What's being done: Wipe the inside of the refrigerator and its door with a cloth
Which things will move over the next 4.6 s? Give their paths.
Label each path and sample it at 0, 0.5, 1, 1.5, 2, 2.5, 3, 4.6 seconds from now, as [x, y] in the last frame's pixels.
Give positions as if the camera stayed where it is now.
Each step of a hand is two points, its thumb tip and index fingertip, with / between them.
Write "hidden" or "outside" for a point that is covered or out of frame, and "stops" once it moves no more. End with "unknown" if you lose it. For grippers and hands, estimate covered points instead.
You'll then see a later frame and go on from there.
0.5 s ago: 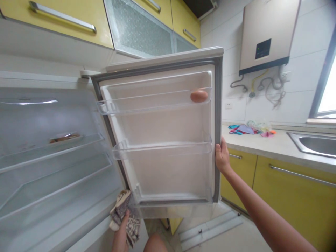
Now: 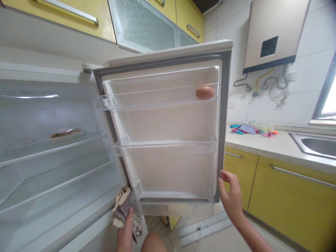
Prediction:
brown and beige patterned cloth: [126, 212] [127, 210] [128, 207] [143, 191] [163, 192] [190, 186] [155, 181] [159, 197]
right hand: [219, 181]/[219, 172] [201, 199]/[198, 201] [201, 192]/[199, 189] [205, 190]/[201, 180] [205, 188]/[202, 176] [209, 183]/[207, 171] [203, 187]/[200, 177] [202, 191]/[199, 182]

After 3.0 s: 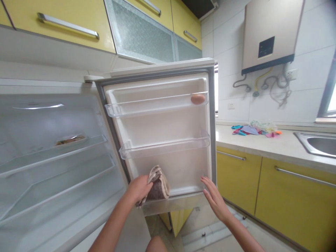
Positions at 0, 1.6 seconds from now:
brown and beige patterned cloth: [155, 186] [160, 202]
left hand: [152, 185]/[153, 184] [154, 210]/[159, 202]

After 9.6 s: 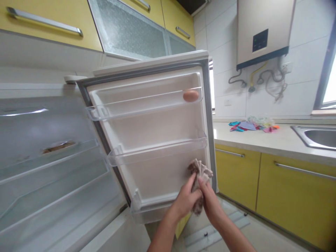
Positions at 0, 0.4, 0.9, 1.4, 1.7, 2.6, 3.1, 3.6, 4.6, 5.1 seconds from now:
brown and beige patterned cloth: [200, 178] [205, 180] [157, 163] [164, 167] [187, 163] [151, 186] [156, 167] [179, 179] [183, 182] [184, 167]
left hand: [200, 187]/[199, 172] [157, 197]/[160, 190] [136, 209]/[139, 213] [136, 210]/[139, 212] [135, 211]/[139, 211] [137, 208]/[138, 213] [136, 208]/[139, 211] stops
right hand: [200, 179]/[195, 171] [204, 179]/[205, 176] [149, 176]/[147, 161] [171, 172]/[158, 168] [196, 173]/[186, 157] [159, 196]/[158, 197] [162, 177]/[154, 175] [185, 189]/[183, 192] [176, 180]/[175, 179] unknown

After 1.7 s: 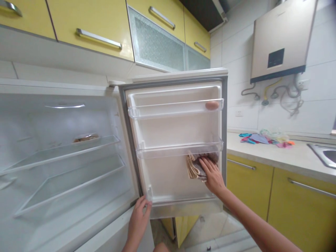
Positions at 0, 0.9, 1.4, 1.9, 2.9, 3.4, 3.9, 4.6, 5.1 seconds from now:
brown and beige patterned cloth: [201, 165] [164, 183] [171, 165] [191, 180] [195, 183] [197, 169] [199, 154] [201, 158] [203, 160]
right hand: [208, 176]/[200, 160] [171, 194]/[169, 195] [176, 175]/[169, 172] [197, 190]/[195, 193] [188, 181]/[187, 179] unknown

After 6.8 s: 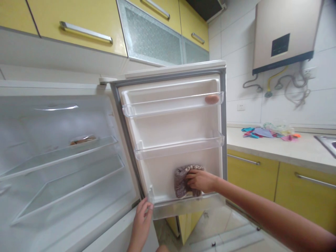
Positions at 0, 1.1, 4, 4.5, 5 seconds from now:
brown and beige patterned cloth: [187, 180] [222, 140] hidden [220, 158] hidden
left hand: [153, 205]/[154, 208] [140, 159]/[137, 147] [135, 169]/[137, 148] stops
right hand: [196, 189]/[194, 194] [210, 156]/[213, 144] unknown

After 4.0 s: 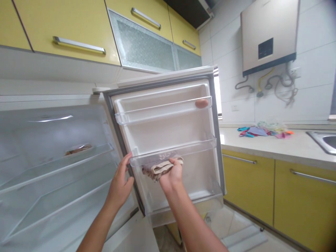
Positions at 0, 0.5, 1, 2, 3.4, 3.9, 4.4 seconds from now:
brown and beige patterned cloth: hidden [213, 161] hidden hidden [151, 168] [136, 188] [103, 188]
left hand: [130, 177]/[131, 155] [130, 177]/[132, 155] [132, 176]/[131, 155] [129, 162]/[132, 155] [131, 166]/[130, 154] [123, 190]/[131, 185] [116, 183]/[115, 179]

